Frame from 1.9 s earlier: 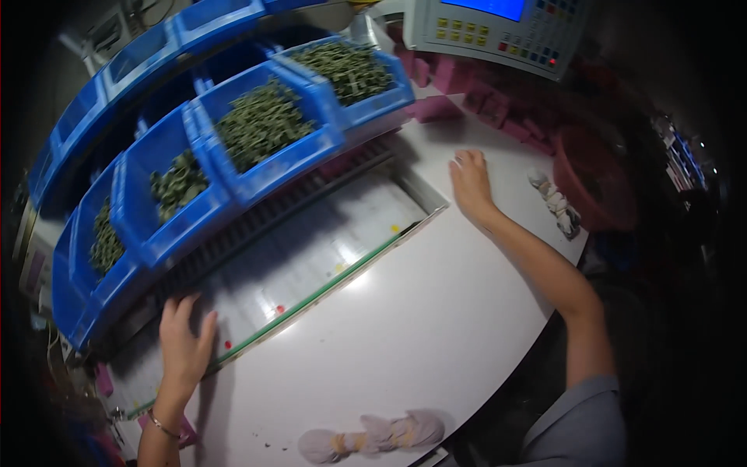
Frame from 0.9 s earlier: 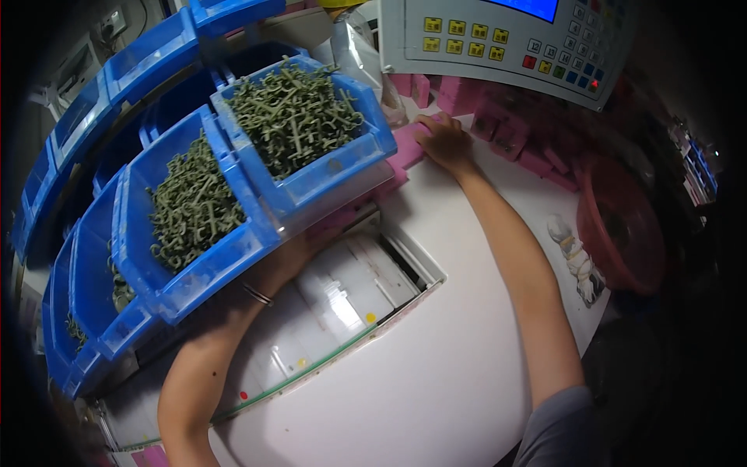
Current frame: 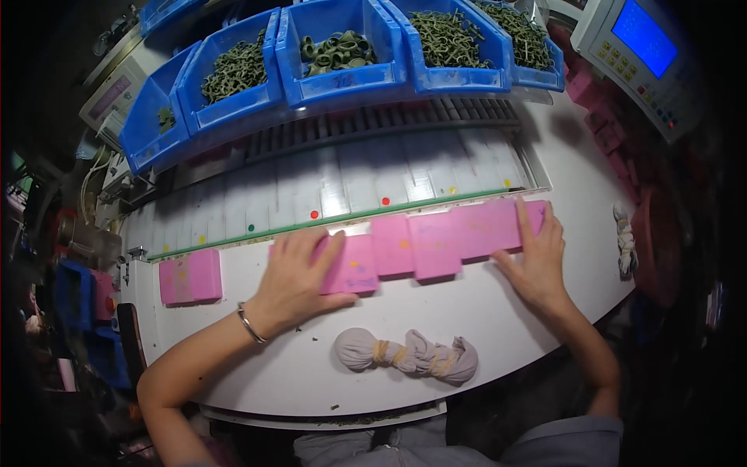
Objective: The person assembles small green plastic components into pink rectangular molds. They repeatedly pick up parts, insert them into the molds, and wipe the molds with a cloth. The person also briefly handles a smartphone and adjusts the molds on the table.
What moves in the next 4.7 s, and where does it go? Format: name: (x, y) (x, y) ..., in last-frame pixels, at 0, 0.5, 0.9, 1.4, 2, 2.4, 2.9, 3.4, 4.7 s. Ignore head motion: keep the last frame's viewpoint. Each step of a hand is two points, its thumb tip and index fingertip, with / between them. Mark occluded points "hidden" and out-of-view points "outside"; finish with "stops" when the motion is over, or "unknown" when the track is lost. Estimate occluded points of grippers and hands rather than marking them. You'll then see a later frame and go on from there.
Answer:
row of pink molds: (434, 243) (408, 237) (369, 241) stops
pink mold with purple interior: (289, 257) (262, 255) (232, 270) (301, 382) (300, 383) (299, 399) (285, 398) (278, 406) (280, 384)
green branched part: hidden hidden hidden hidden hidden hidden (288, 376) (278, 404) (293, 392)
left hand: (348, 301)/(340, 237) (318, 268)/(286, 214) (252, 293)/(234, 258) (308, 400)/(275, 355) (288, 379)/(270, 349) (273, 423)/(286, 348) (235, 367)/(307, 330) (222, 403)/(306, 330) (250, 392)/(308, 355)
right hand: (497, 251)/(522, 201) (432, 273)/(439, 198) (414, 272)/(415, 212) (293, 407)/(312, 382) (323, 388)/(309, 373) (332, 407)/(312, 403) (288, 366)/(302, 362) (293, 367)/(285, 389) (315, 393)/(303, 380)

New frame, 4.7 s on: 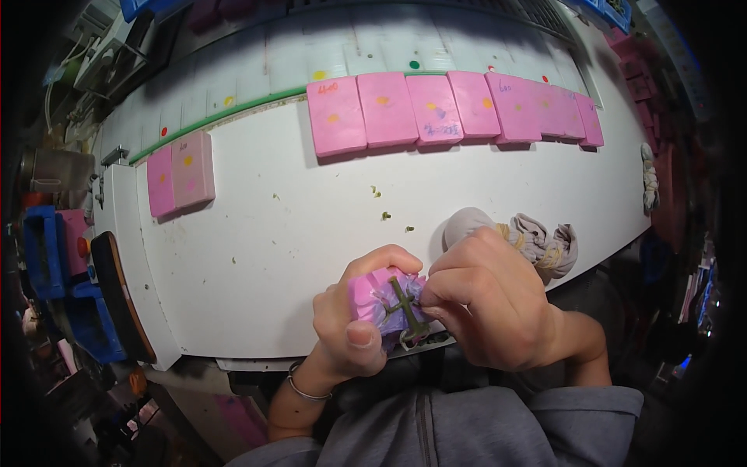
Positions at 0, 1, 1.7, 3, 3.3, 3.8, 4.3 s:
pink mold with purple interior: (383, 304) (382, 318) (385, 307) (386, 282) (388, 280) (395, 290) (373, 276)
green branched part: (407, 312) (405, 327) (411, 319) (410, 271) (411, 270) (426, 272) (441, 275)
left hand: (355, 330)/(401, 254) (351, 316)/(404, 273) (379, 317)/(393, 265) (389, 285)/(391, 237) (391, 286)/(397, 239) (386, 341)/(397, 210) (317, 253)/(388, 218)
right hand: (436, 306)/(432, 286) (424, 334)/(436, 307) (428, 338)/(432, 310) (436, 316)/(427, 284) (434, 315)/(430, 285) (435, 319)/(428, 282) (464, 281)/(460, 284)

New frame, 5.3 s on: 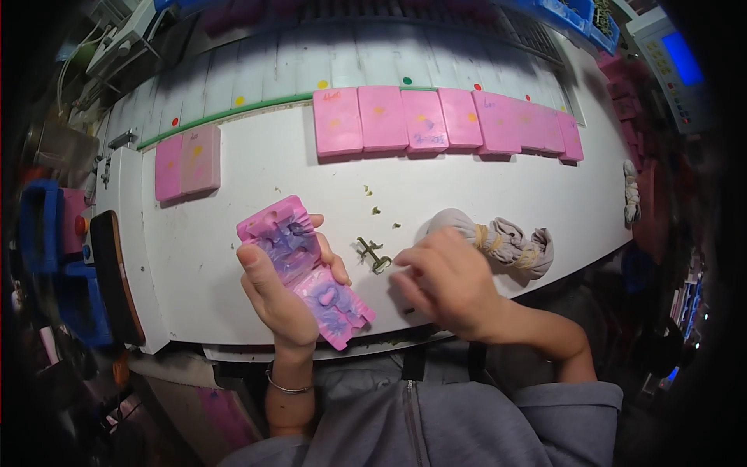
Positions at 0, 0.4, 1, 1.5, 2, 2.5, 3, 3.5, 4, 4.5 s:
pink mold with purple interior: (302, 271) (382, 316) (398, 295) (411, 277) (407, 283) (414, 295) (406, 229) (429, 270) (324, 226) (141, 89)
tied cloth powder pouch: (493, 242) (493, 242) (481, 247) (478, 259) (466, 238) (462, 246) (466, 281) (504, 241) stops
left hand: (227, 246)/(313, 218) (335, 297)/(374, 212) (384, 264)/(401, 237) (414, 243)/(417, 214) (383, 228)/(408, 208) (387, 226)/(391, 185) (369, 205)/(407, 184) (391, 276)/(423, 206) (310, 196)/(327, 159) (145, 90)/(127, 100)
right hand: (404, 272)/(400, 257) (393, 247)/(363, 248) (484, 265)/(462, 209) (486, 287)/(462, 235) (479, 270)/(456, 222) (460, 274)/(438, 243) (459, 307)/(436, 288) (434, 293)/(442, 228) (355, 236)/(355, 168) (378, 217)/(369, 204)

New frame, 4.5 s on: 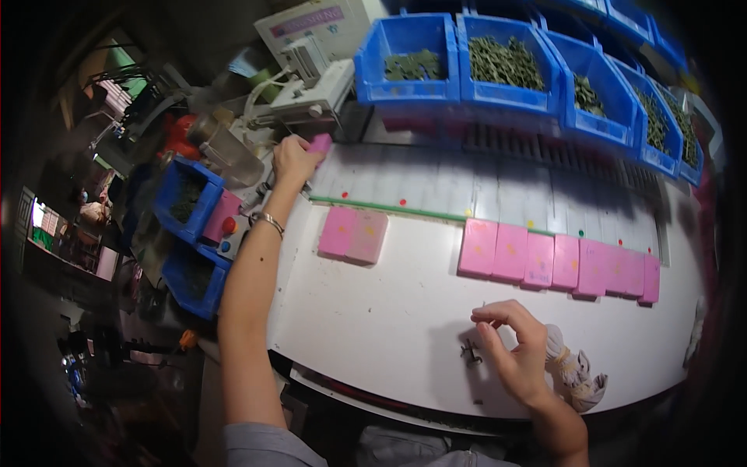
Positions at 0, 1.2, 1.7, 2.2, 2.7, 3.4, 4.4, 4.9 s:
pale pink mold: (368, 236) (368, 236) (368, 236) (368, 236) (368, 236) (368, 236) (440, 340) (459, 367)
green branched part: (469, 353) (466, 352) (458, 353) (409, 322) (274, 214) stops
green ridged part: hidden hidden hidden hidden hidden hidden (442, 314) (466, 350)
left hand: (323, 149)/(304, 148) (427, 349)/(427, 345) (435, 343)/(444, 329) (388, 317)/(389, 310) (255, 211)/(255, 210) (363, 221)/(352, 191) (414, 299)/(467, 304) (453, 317)/(487, 340)
right hand: (484, 324)/(482, 313) (479, 365)/(481, 356) (473, 364)/(474, 355) (488, 350)/(483, 336) (482, 343)/(478, 339) (481, 341)/(478, 337) (442, 404)/(437, 393) (478, 341)/(487, 330)

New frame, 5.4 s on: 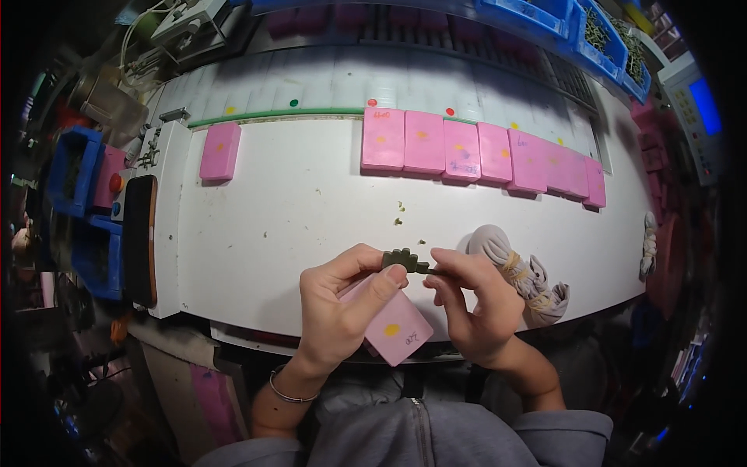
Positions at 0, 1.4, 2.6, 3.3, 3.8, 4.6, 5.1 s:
pale pink mold: (391, 323) (358, 296) (424, 270) (426, 221) (407, 234) (388, 257) (290, 165)
tied cloth powder pouch: (521, 276) (521, 276) (462, 246) (459, 278) (481, 266) (487, 277) (487, 277)
left hand: (398, 273)/(404, 270) (355, 250)/(361, 232) (388, 197)/(439, 226) (401, 206)/(416, 174) (371, 209)/(403, 200) (391, 224)/(403, 227) (268, 150)/(296, 146)
right hand: (432, 278)/(437, 265) (408, 255)/(400, 247) (447, 271)/(434, 227) (457, 302)/(431, 256) (473, 285)/(468, 230) (679, 162)/(689, 153) (705, 169)/(709, 159)

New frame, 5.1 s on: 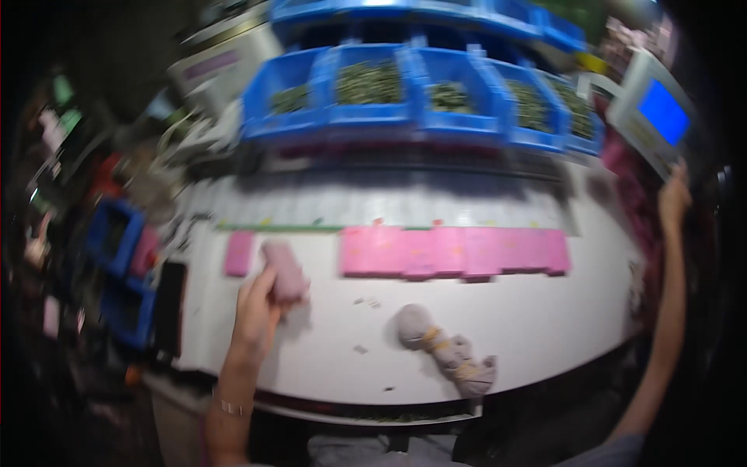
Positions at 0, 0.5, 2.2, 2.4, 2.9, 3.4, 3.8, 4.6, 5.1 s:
pale pink mold: (284, 271) (214, 182) hidden hidden hidden hidden hidden hidden hidden
pink mold with yellow interior: (239, 253) (239, 253) (360, 371) (356, 370) (341, 387) (336, 384) (304, 359) (343, 341) (361, 346)
tied cloth powder pouch: (446, 349) (446, 349) (446, 349) (446, 349) (446, 349) (446, 349) (446, 349) (434, 345) (397, 322)
green ridged part: hidden hidden (370, 342) (367, 344) (363, 346) (361, 350) (305, 246) hidden hidden
left hand: (266, 261)/(287, 257) (222, 186)/(211, 189) (347, 317)/(394, 350) (343, 314)/(389, 349) (348, 350)/(358, 340) (348, 350)/(353, 343) (277, 314)/(313, 315) (321, 299)/(372, 319) (333, 295)/(379, 303)
right hand: (680, 170)/(682, 157) (657, 170)/(658, 156) (386, 328)/(386, 319) (386, 326)/(388, 325) (393, 354)/(391, 341) (383, 353)/(375, 367) (309, 248)/(319, 261) (429, 360)/(405, 320) (392, 339)/(367, 305)

